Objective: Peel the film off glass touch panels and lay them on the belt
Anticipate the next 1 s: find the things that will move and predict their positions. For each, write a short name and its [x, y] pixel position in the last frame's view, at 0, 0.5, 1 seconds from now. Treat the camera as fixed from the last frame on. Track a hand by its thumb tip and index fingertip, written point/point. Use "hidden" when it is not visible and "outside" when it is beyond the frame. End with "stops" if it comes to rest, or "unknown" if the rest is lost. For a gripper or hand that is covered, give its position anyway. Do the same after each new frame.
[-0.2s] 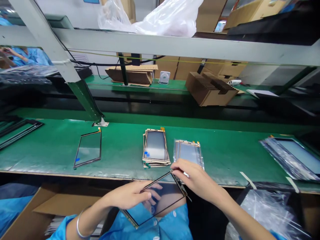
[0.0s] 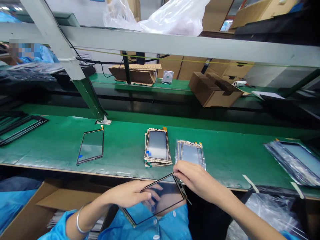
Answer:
left hand: [154, 195]/[164, 189] [156, 192]/[165, 188] [151, 186]/[160, 182]
right hand: [175, 172]/[175, 177] [179, 170]/[178, 174] [197, 179]/[192, 184]

